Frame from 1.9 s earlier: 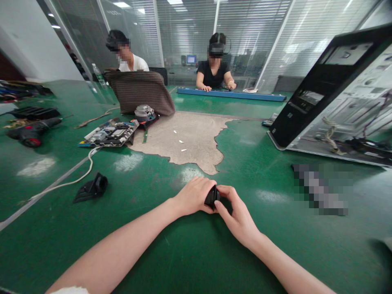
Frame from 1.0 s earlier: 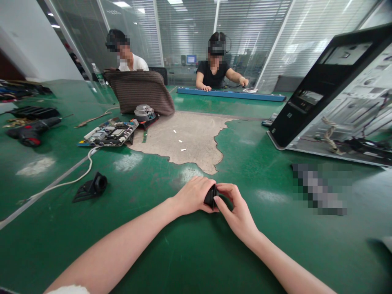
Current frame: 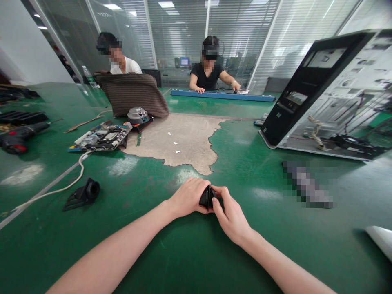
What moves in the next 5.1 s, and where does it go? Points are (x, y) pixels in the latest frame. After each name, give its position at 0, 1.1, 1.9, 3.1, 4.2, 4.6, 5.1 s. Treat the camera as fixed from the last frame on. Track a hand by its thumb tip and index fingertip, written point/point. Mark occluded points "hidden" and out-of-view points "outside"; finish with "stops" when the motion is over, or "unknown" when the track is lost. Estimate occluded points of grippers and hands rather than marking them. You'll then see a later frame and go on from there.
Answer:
black plastic housing part: (206, 198) (204, 194) (208, 208) (204, 193) stops
left hand: (211, 209)/(212, 188) (212, 208)/(209, 186) (215, 230)/(220, 197) (212, 207)/(211, 183) (209, 204)/(210, 184) stops
right hand: (214, 200)/(210, 190) (222, 197)/(220, 181) (213, 214)/(215, 187) (210, 194)/(210, 190) (210, 194)/(206, 188) (210, 194)/(208, 188) (210, 196)/(208, 191)

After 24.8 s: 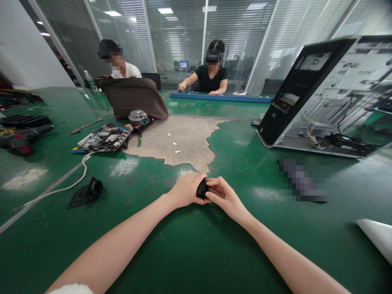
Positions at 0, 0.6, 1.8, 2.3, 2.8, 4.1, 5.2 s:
black plastic housing part: (202, 189) (202, 189) (187, 229) (174, 238) (205, 191) (204, 194) (205, 194)
left hand: (208, 200)/(208, 182) (209, 200)/(208, 181) (194, 242)/(199, 216) (176, 241)/(183, 224) (212, 201)/(213, 177) (211, 213)/(211, 182) (208, 205)/(211, 183)
right hand: (208, 194)/(210, 188) (208, 194)/(209, 186) (190, 237)/(200, 213) (179, 241)/(180, 228) (208, 193)/(209, 185) stops

